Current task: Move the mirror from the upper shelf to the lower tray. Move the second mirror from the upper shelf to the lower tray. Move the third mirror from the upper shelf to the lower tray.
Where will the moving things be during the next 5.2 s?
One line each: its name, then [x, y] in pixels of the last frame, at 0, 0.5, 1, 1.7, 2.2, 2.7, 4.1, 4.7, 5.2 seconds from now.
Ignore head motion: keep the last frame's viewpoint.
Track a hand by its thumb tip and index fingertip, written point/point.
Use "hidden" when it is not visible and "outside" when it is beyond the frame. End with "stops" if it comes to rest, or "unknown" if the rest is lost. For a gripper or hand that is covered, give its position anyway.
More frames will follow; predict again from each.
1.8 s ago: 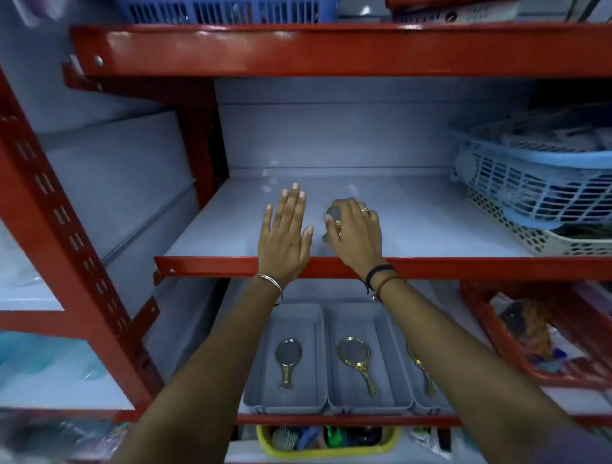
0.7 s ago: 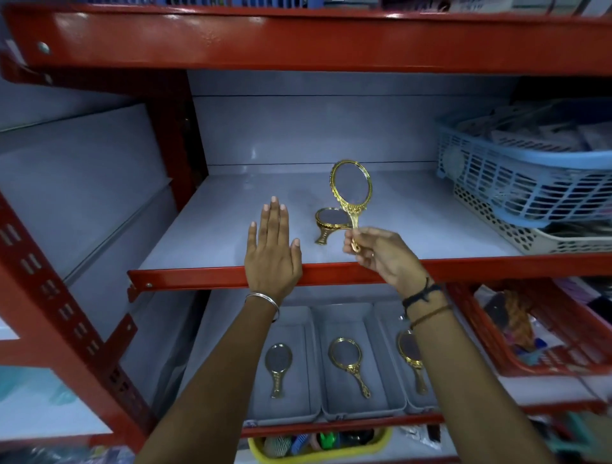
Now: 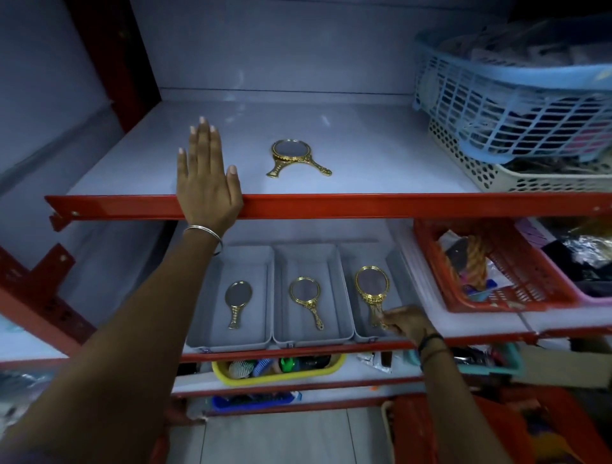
round gold hand mirror: [295, 152] [295, 152] [295, 152] [296, 144] [294, 241] [306, 289] stops
small oval gold hand mirror: [282, 164] [282, 164] [282, 164] [282, 164] [282, 164] [282, 164] [280, 143] [225, 202] [224, 284]
left hand: [230, 166]/[208, 127] [229, 164]/[206, 126] [228, 166]/[208, 131] [230, 170]/[212, 133] [230, 169]/[212, 132] [228, 166]/[210, 131] [205, 167]/[189, 131] [191, 177]/[180, 141] [189, 176]/[178, 139]
right hand: [378, 318]/[386, 326] [373, 307]/[378, 309] [326, 192]/[327, 201] [310, 159]/[314, 164] [306, 275]/[313, 274] [307, 307]/[314, 308] [275, 165]/[282, 166] [229, 247]/[227, 245] [231, 313]/[230, 311]

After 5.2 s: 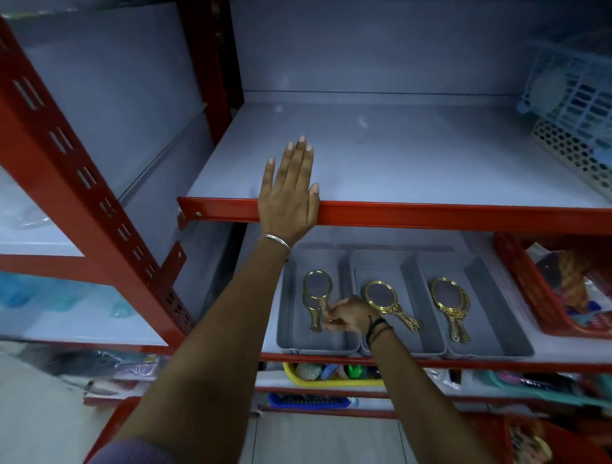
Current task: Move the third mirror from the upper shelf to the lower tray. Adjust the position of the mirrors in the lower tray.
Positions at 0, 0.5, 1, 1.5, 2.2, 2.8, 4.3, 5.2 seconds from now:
small oval gold hand mirror: [318, 289] [311, 299] [319, 304] [312, 297] [315, 299] hidden [315, 301] [315, 301]
left hand: [310, 182]/[301, 145] [310, 183]/[299, 148] [315, 267]/[320, 232] [308, 308]/[291, 295] [301, 303]/[302, 300] [318, 281]/[322, 276] [378, 307]/[371, 298] [376, 303]/[371, 294]
right hand: [325, 318]/[326, 317] [310, 326]/[319, 324] [330, 314]/[325, 323] [334, 309]/[326, 305] [325, 302]/[319, 296] [365, 286]/[360, 285] [391, 305]/[389, 297] [394, 304]/[390, 296]

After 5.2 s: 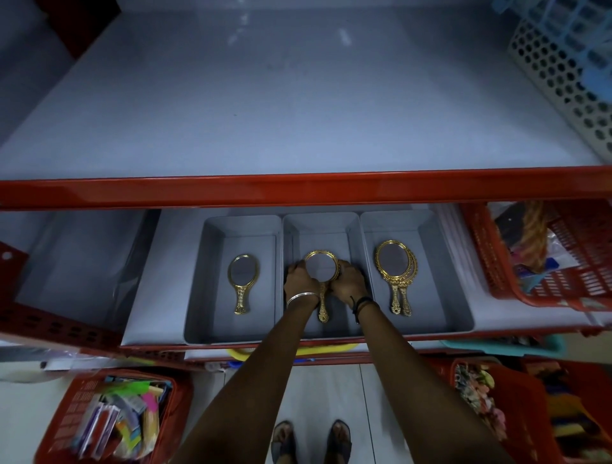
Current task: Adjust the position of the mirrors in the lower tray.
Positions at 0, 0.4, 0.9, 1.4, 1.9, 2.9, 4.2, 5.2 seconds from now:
left hand: [308, 278]/[306, 265] [309, 279]/[307, 267] [313, 279]/[310, 268] [302, 267]/[301, 257] [402, 272]/[389, 260] [395, 272]/[381, 259] [410, 278]/[378, 254] [392, 271]/[387, 272]
right hand: [330, 277]/[328, 266] [331, 282]/[328, 269] [331, 280]/[328, 270] [347, 268]/[349, 266] [405, 271]/[409, 267] [414, 270]/[407, 266] [403, 275]/[400, 267] [408, 273]/[405, 266]

